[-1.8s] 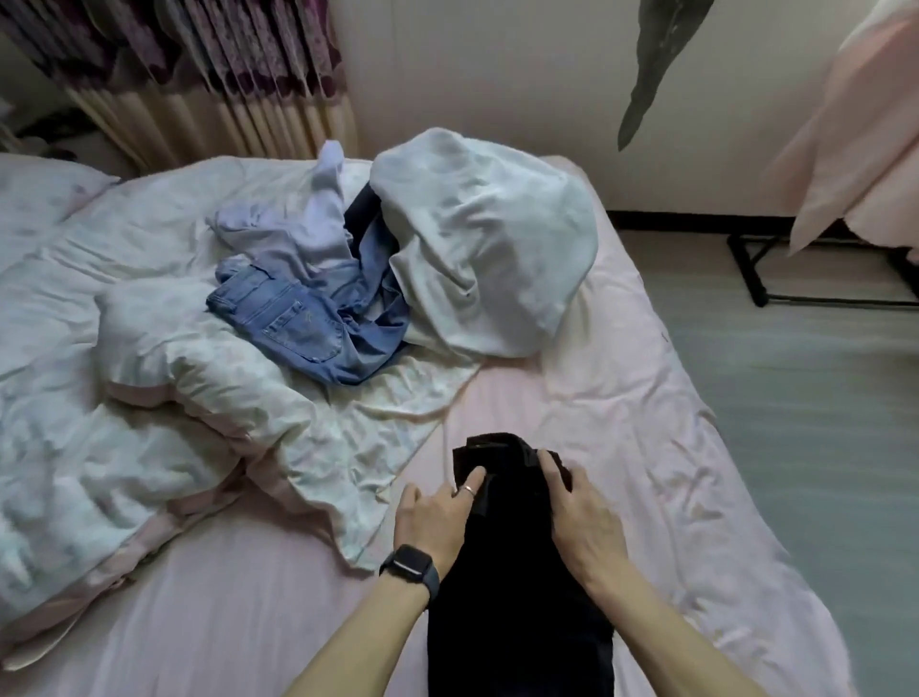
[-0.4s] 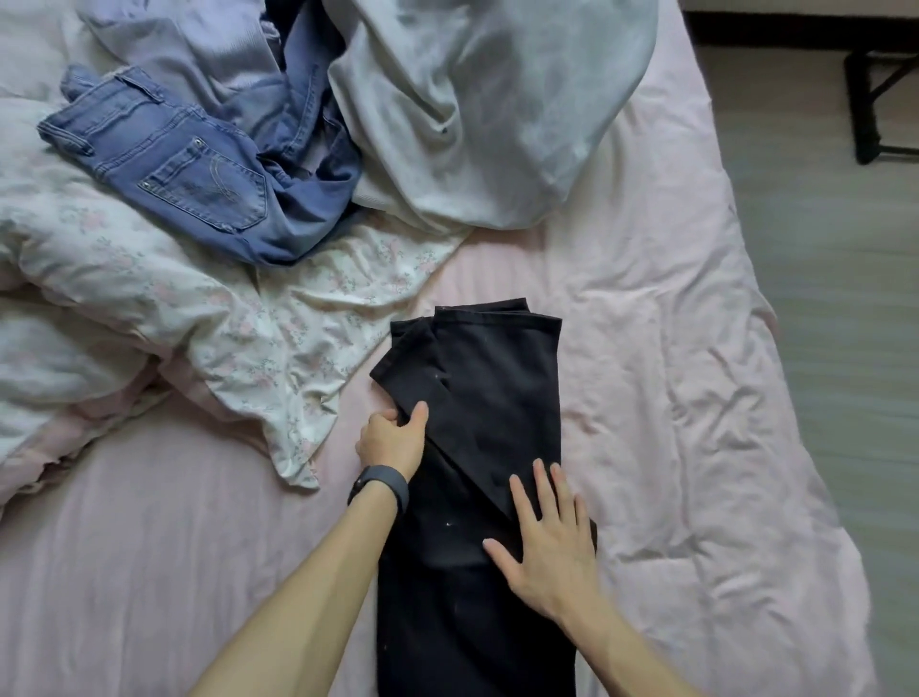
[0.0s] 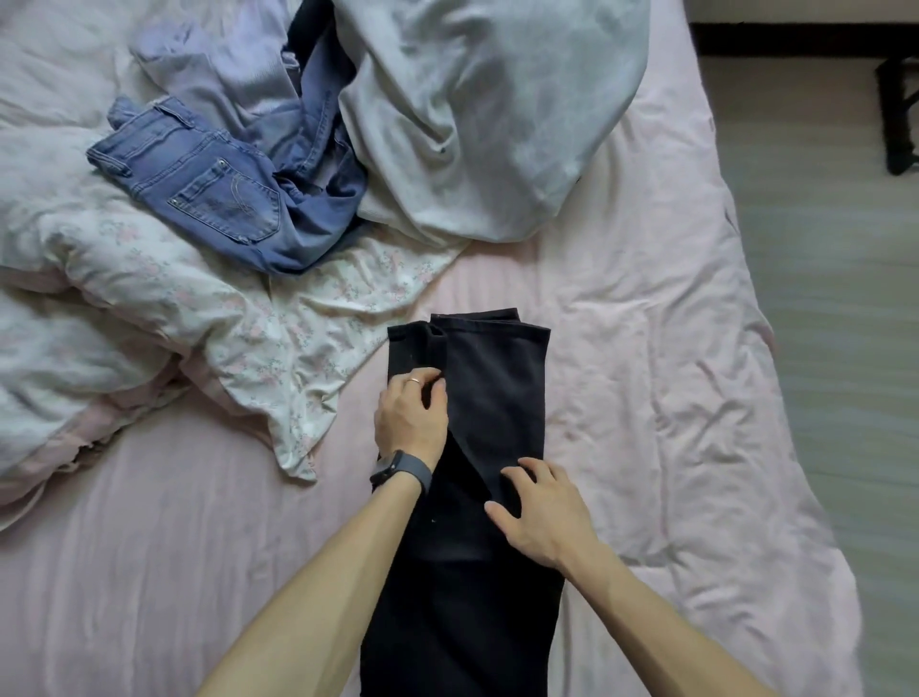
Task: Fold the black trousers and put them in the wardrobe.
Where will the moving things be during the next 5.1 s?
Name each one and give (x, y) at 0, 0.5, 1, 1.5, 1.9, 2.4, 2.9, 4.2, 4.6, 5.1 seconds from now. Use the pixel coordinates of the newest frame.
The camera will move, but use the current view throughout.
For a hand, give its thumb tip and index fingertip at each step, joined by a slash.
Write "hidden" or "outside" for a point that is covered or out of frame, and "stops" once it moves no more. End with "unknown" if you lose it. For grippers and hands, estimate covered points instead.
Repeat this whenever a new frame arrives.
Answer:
black trousers: (467, 517) (476, 495) (471, 480) (472, 494) (472, 502) (467, 509) (468, 511) (427, 634) (455, 501) (471, 462)
left hand: (437, 379)/(438, 374) (433, 393)/(425, 369) (426, 351)/(419, 358) (428, 391)/(421, 400) (426, 489)/(407, 487) (408, 591)/(388, 578) (395, 645)/(384, 651) (318, 666)/(361, 633) (388, 440)/(430, 426) (417, 375)/(448, 367)
right hand: (490, 497)/(505, 464) (501, 405)/(524, 405) (539, 365)/(541, 368) (528, 451)/(536, 473) (499, 524)/(545, 492) (505, 582)/(542, 573) (509, 668)/(528, 675) (527, 684)/(495, 624) (531, 457)/(508, 425) (539, 409)/(519, 370)

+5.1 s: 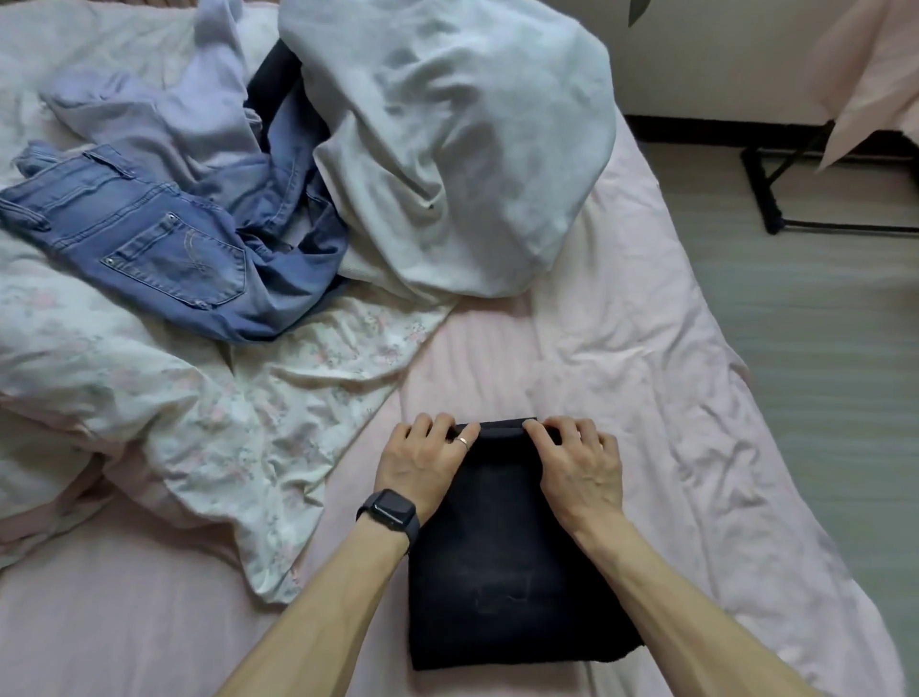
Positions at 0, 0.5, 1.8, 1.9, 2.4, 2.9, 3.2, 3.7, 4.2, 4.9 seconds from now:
black trousers: (505, 546) (511, 531) (500, 535) (498, 542) (486, 538) (478, 539) (477, 537) (301, 586) hidden hidden
left hand: (434, 449)/(463, 435) (497, 513)/(487, 457) (509, 480)/(531, 418) (492, 485)/(499, 419) (443, 542)/(419, 456) (433, 561)/(436, 484) (418, 584)/(450, 510) outside/(205, 585) unknown
right hand: (566, 472)/(539, 431) (534, 498)/(525, 447) (555, 621)/(584, 563) (576, 617)/(583, 542) (490, 582)/(556, 523) (518, 623)/(528, 545) (530, 590)/(512, 541) (414, 579)/(366, 522) unknown

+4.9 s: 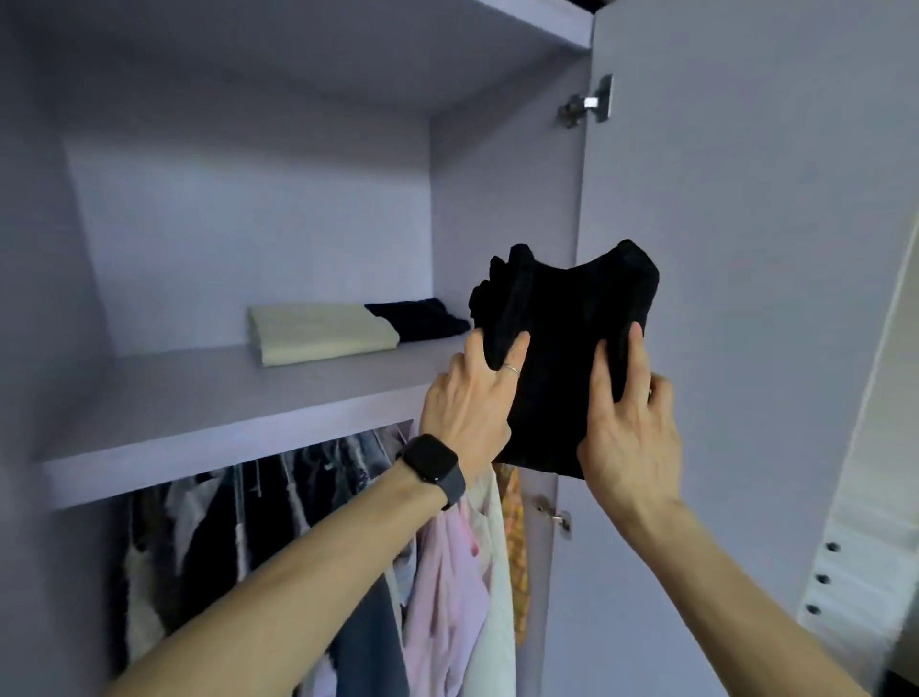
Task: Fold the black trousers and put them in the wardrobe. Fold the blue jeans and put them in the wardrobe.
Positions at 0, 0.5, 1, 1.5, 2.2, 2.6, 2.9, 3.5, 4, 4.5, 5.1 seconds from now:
black trousers: (560, 356) (324, 313) (166, 319) (172, 343) (173, 345) (184, 337) (145, 337) hidden hidden hidden hidden
left hand: (482, 402)/(512, 327) (272, 349)/(278, 292) (131, 350)/(129, 309) (134, 347)/(125, 333) (174, 352)/(154, 342) (166, 343)/(152, 333) (253, 327)/(252, 309) (721, 613)/(734, 604) outside unknown
right hand: (618, 420)/(614, 348) (367, 354)/(358, 296) (207, 336)/(200, 293) (205, 353)/(211, 336) (189, 349)/(192, 339) (203, 352)/(197, 340) (313, 322)/(307, 303) (818, 684)/(814, 641) unknown

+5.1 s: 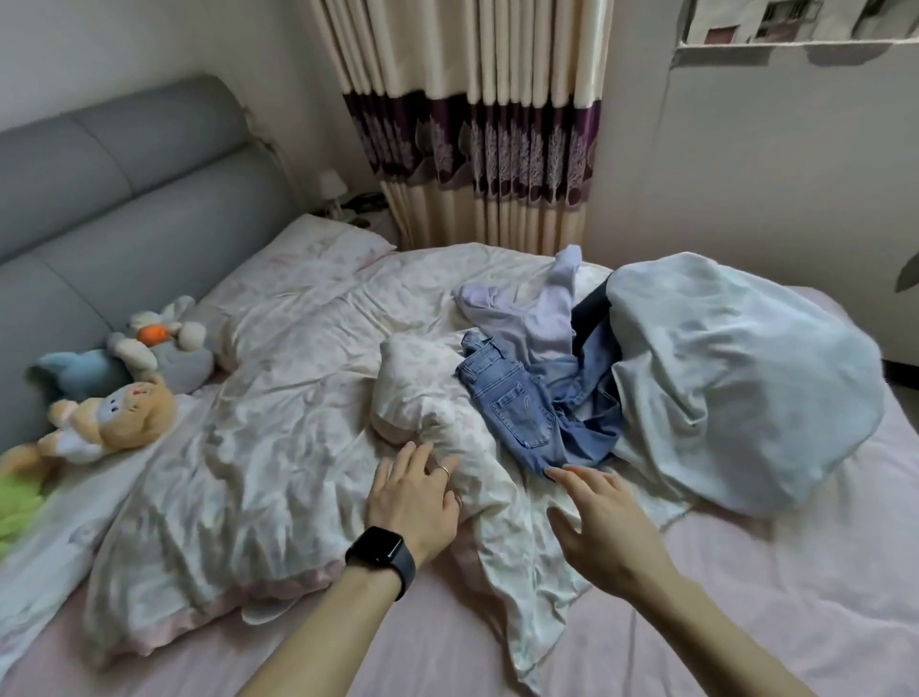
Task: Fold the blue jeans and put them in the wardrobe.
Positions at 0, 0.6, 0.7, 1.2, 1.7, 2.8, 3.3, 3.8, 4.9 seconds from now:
blue jeans: (546, 410) (546, 410) (543, 402) (522, 381) (848, 614) (892, 671) outside outside outside
left hand: (453, 486)/(457, 446) (452, 454)/(452, 427) (453, 455)/(454, 429) (468, 407)/(449, 340) outside/(894, 598) unknown
right hand: (550, 507)/(548, 463) (474, 406)/(489, 387) (483, 402)/(489, 407) (575, 385)/(564, 378) outside unknown

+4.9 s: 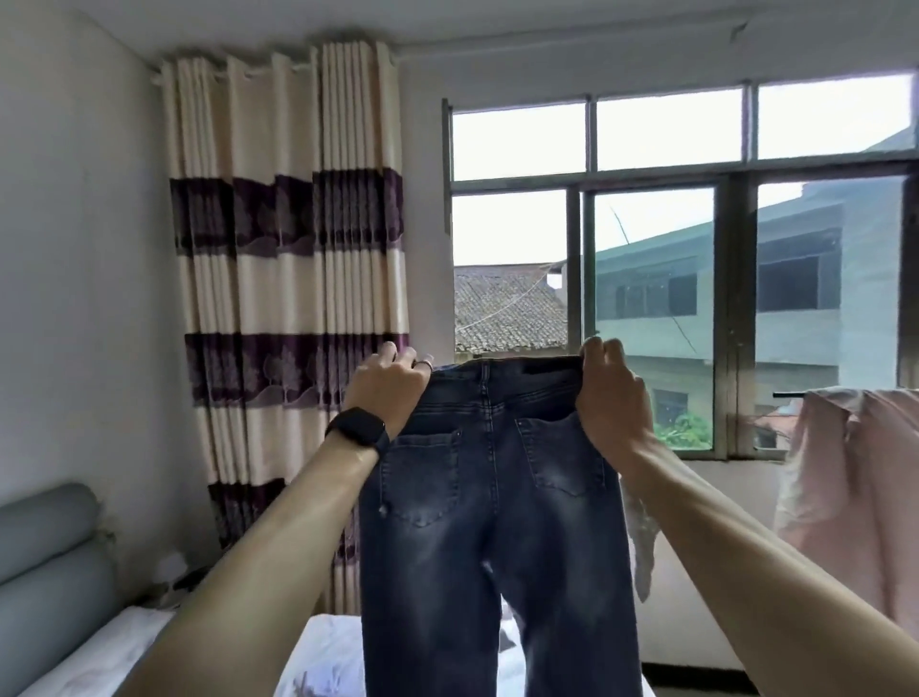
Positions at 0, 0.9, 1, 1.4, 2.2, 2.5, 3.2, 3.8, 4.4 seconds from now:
blue jeans: (495, 553) outside outside outside outside outside outside outside outside
left hand: (396, 368)/(418, 351) outside unknown
right hand: (601, 379)/(590, 355) outside unknown

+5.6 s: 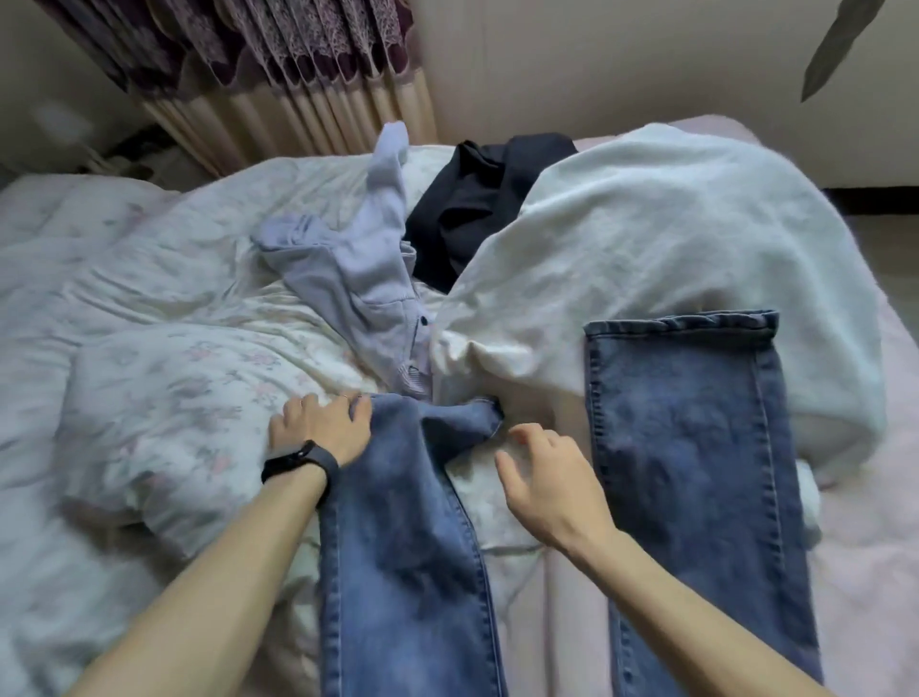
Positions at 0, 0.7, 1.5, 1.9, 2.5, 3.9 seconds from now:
blue jeans: (560, 604) (462, 579) outside outside outside outside
left hand: (360, 401)/(355, 396) (347, 411)/(343, 377) outside outside outside outside
right hand: (499, 452)/(510, 435) (451, 367)/(468, 348) outside outside outside outside

